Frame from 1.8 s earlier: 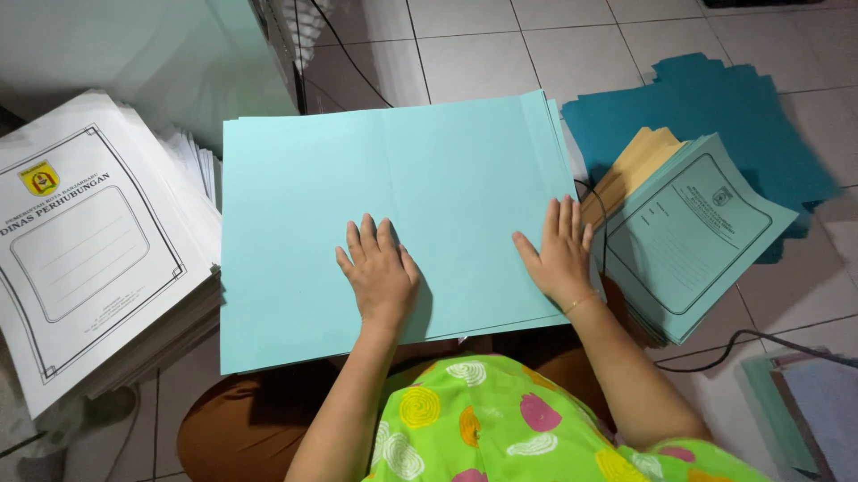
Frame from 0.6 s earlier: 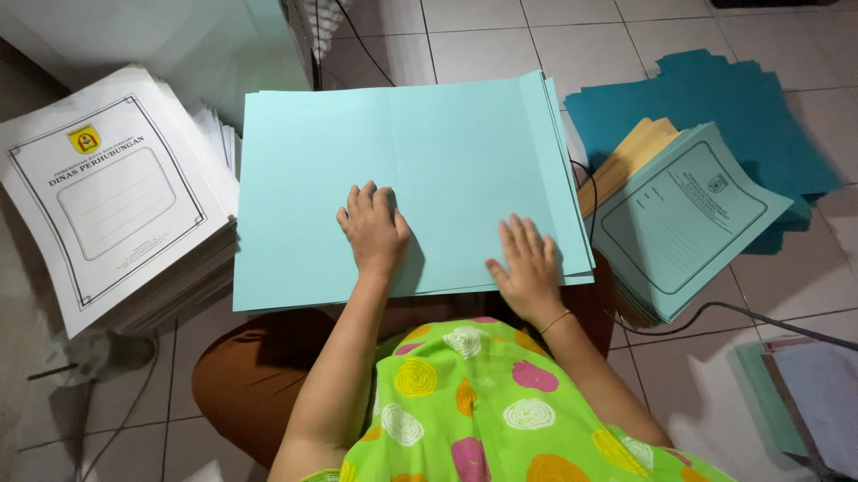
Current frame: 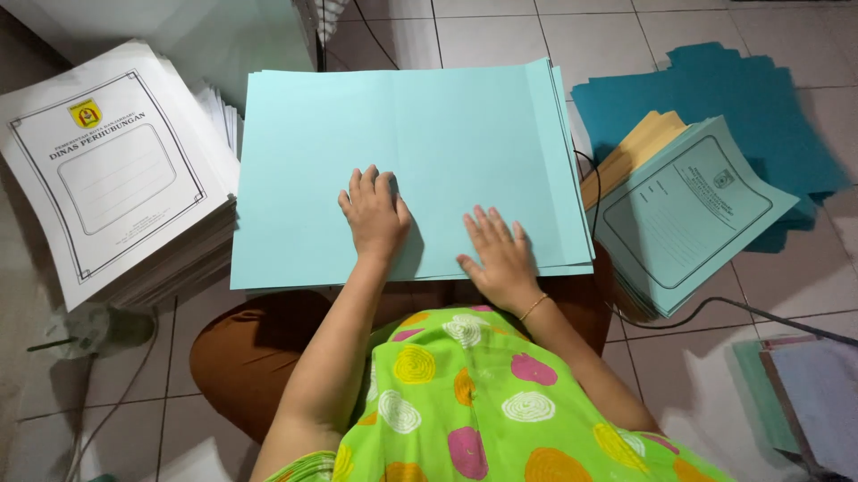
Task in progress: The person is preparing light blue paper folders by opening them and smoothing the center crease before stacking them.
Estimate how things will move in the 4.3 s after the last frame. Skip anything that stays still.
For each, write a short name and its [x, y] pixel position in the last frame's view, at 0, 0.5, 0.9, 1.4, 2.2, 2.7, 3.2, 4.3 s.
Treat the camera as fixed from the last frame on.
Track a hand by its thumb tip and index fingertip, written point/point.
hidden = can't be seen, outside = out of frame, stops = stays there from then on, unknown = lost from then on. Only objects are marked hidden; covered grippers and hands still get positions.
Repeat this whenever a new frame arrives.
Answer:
left hand: [398, 200]/[391, 177] [417, 154]/[409, 108] [433, 204]/[429, 165] [422, 132]/[420, 96] [322, 237]/[273, 219] [354, 248]/[324, 218] [448, 267]/[458, 222] [414, 123]/[406, 88]
right hand: [460, 257]/[467, 217] [527, 224]/[552, 187] [526, 224]/[550, 188] [525, 223]/[549, 186] [523, 218]/[548, 183] stops

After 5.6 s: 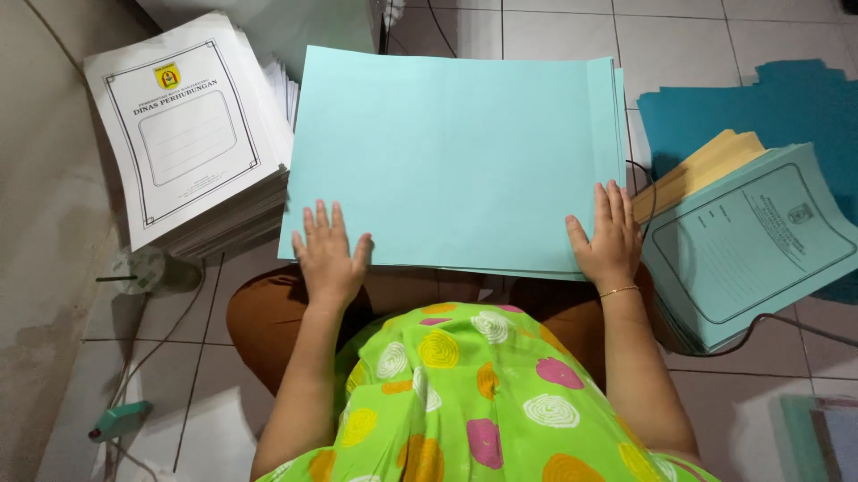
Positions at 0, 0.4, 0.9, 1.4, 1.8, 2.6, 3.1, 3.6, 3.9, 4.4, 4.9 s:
light blue printed paper folder: [748, 242] [748, 242] [748, 242] [748, 242] [748, 242] [748, 242] [748, 242] [748, 242] [748, 242] [764, 235] [747, 252]
left hand: [373, 236]/[343, 207] [462, 287]/[466, 236] [478, 109]/[465, 74] [460, 253]/[488, 220] [484, 112]/[460, 81] [439, 234]/[411, 197] [348, 218]/[294, 201] [329, 210]/[282, 200] [362, 207]/[312, 174] [694, 261]/[687, 214] [656, 271]/[633, 246]
right hand: [566, 220]/[597, 187] [567, 218]/[597, 186] [569, 224]/[599, 192] [567, 224]/[598, 190] [569, 222]/[599, 189] [567, 222]/[597, 188] [563, 223]/[604, 191] [612, 209]/[622, 199] [619, 218]/[637, 200] [706, 276]/[739, 295] [685, 308]/[731, 338]

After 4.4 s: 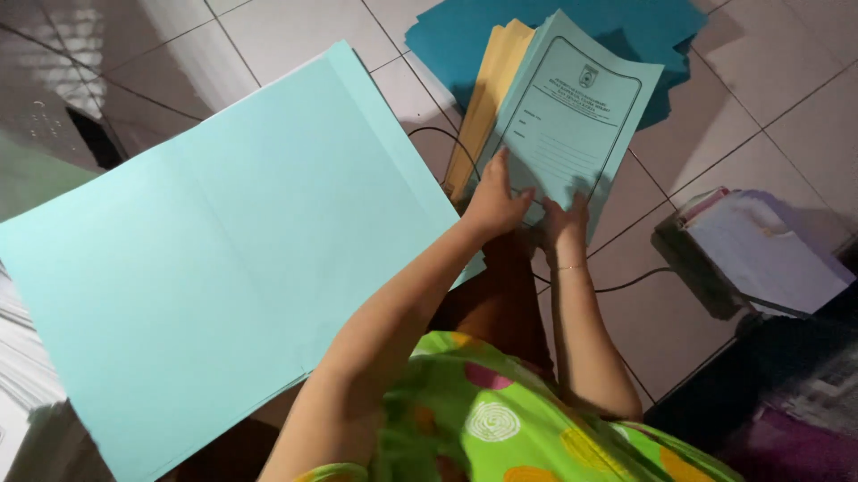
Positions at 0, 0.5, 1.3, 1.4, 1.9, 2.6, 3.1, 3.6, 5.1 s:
light blue printed paper folder: [572, 123] [575, 129] [581, 127] [581, 129] [579, 131] [507, 99] [316, 210] [326, 209] [228, 279]
left hand: [530, 192]/[501, 150] [516, 198]/[486, 185] [504, 194]/[500, 161] [507, 195]/[504, 161] [509, 182]/[508, 158] [387, 210]/[394, 198] [300, 347]/[282, 334] [370, 340]/[310, 331] [252, 369]/[264, 368]
right hand: [547, 198]/[582, 192] [555, 214]/[602, 215] [547, 218]/[596, 216] [546, 217]/[594, 216] [549, 215]/[592, 222] [536, 199]/[553, 182] [452, 232]/[442, 209] [441, 253]/[451, 212] [391, 277]/[392, 233]

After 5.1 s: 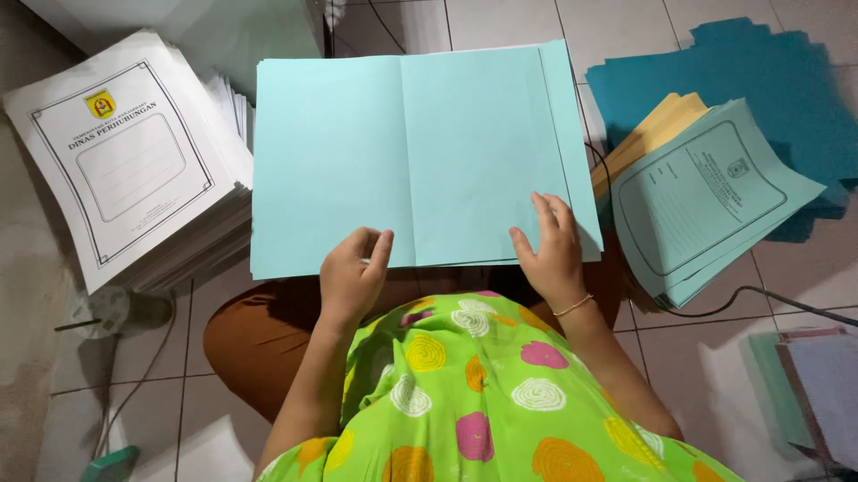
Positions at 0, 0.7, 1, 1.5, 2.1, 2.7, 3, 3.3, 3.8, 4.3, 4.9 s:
left hand: [392, 234]/[391, 244] [438, 224]/[405, 186] [440, 222]/[407, 178] [445, 217]/[418, 164] [438, 204]/[408, 161] [430, 195]/[406, 159] [406, 194]/[406, 159] [396, 193]/[408, 162] [395, 192]/[408, 163] [407, 192]/[386, 160] [410, 191]/[381, 161]
right hand: [513, 230]/[534, 195] [500, 224]/[539, 188] [519, 215]/[556, 184] [504, 116]/[554, 99] [521, 206]/[567, 182] [507, 142]/[546, 116] [506, 237]/[545, 206] [432, 258]/[432, 216] [422, 258]/[432, 211] [521, 198]/[569, 172] [517, 156]/[564, 138]

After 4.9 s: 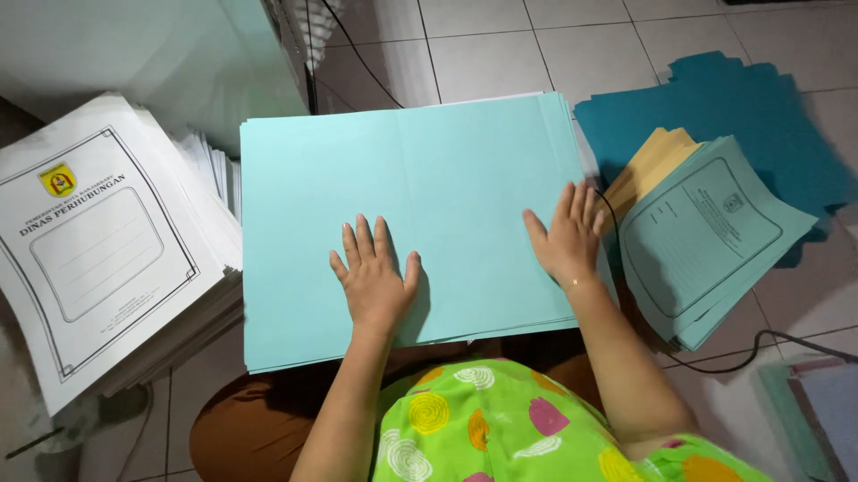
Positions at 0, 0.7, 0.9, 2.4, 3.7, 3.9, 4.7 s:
right hand: [525, 211]/[570, 188] [506, 117]/[544, 101] [521, 208]/[562, 179] [540, 248]/[582, 220] [503, 114]/[541, 95] [523, 211]/[561, 182] [551, 280]/[583, 248]

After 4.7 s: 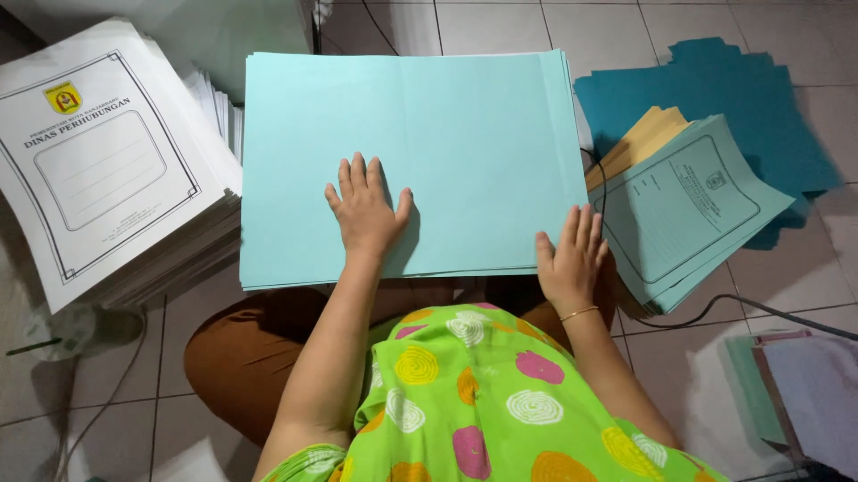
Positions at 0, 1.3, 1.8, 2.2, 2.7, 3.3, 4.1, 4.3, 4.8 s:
left hand: [408, 192]/[375, 163] [423, 104]/[403, 67] [430, 253]/[453, 216] [434, 106]/[409, 76] [360, 254]/[337, 218] [377, 268]/[360, 230] [430, 111]/[415, 76] [455, 189]/[445, 144] [433, 147]/[432, 108]
right hand: [532, 235]/[565, 207] [521, 209]/[550, 174] stops

